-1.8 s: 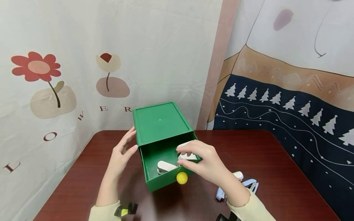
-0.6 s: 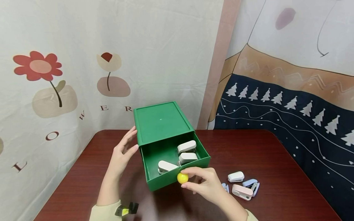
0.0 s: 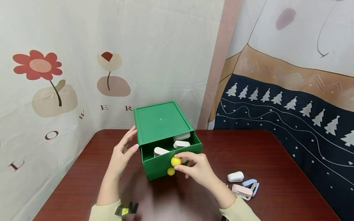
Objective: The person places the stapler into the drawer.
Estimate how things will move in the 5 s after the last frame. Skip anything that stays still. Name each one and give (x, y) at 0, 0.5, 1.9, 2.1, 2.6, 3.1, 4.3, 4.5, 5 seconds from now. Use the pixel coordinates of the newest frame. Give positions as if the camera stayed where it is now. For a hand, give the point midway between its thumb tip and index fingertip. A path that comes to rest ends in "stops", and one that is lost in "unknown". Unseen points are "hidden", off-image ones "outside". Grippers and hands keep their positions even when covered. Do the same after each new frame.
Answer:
green drawer with yellow knob: (170, 156) (168, 146) stops
green drawer with yellow knob: hidden (166, 159) (167, 158) (167, 158) (169, 163) (172, 169) (174, 175) stops
right hand: (170, 164) (164, 151) (166, 162) (165, 162) (168, 172) (172, 185) (197, 189) (207, 185) (223, 175)

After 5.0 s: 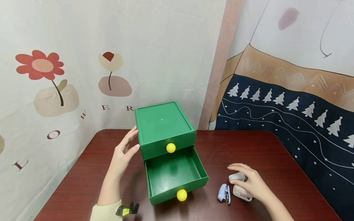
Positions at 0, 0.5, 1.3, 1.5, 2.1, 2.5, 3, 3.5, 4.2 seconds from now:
small white stapler: (237, 177) (236, 178) (236, 174) (234, 170) (221, 163) (206, 163) (189, 165) (188, 167) (191, 174)
right hand: (224, 176) (229, 176) (230, 174) (228, 170) (215, 164) (199, 164) (183, 166) (182, 169) (194, 165)

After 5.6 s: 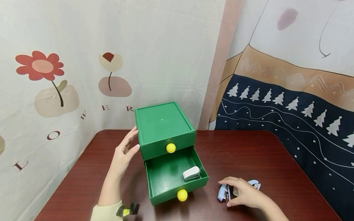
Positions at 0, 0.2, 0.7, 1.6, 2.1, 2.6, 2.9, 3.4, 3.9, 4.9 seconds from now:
small light blue stapler: (224, 193) (224, 193) (224, 192) (220, 174) (204, 166) (188, 161) (185, 161) (183, 160) (185, 162) (186, 163)
right hand: (218, 194) (218, 195) (217, 193) (214, 176) (198, 168) (182, 164) (178, 164) (177, 164) (178, 161) (203, 159)

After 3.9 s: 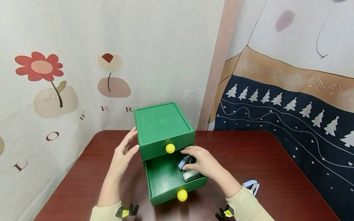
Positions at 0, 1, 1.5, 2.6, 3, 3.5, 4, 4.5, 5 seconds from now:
pale pink stapler: (239, 194) (239, 194) (239, 194) (242, 193) (242, 192) (242, 194) (241, 188) (238, 179) (230, 169)
right hand: (177, 161) (202, 160) (220, 170) (234, 189) (234, 192) (234, 192) (233, 187) (231, 179) (222, 169)

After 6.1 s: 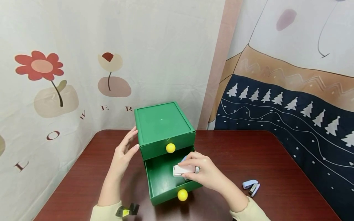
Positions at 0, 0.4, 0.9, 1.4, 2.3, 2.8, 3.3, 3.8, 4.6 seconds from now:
green drawer with yellow knob: (176, 176) (176, 176) (176, 176) (176, 176) (176, 176) (176, 176) (173, 171) (171, 165) (168, 160)
small white stapler: (192, 174) (192, 174) (192, 174) (192, 174) (192, 174) (192, 174) (188, 165) (184, 154) hidden
pale pink stapler: (184, 170) (179, 176) (175, 178) (175, 180) (175, 180) (175, 180) (172, 170) (168, 159) hidden
right hand: (175, 172) (170, 176) (166, 178) (172, 175) (183, 198) (179, 199) (173, 187) (168, 173) (165, 163)

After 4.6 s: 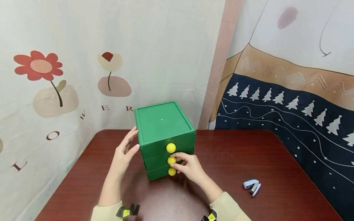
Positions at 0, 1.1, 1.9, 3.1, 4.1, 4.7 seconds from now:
green drawer with yellow knob: (168, 171) (168, 170) (172, 175) (175, 182) stops
right hand: (166, 163) (167, 173) (170, 184) (178, 201) (207, 186) (230, 181)

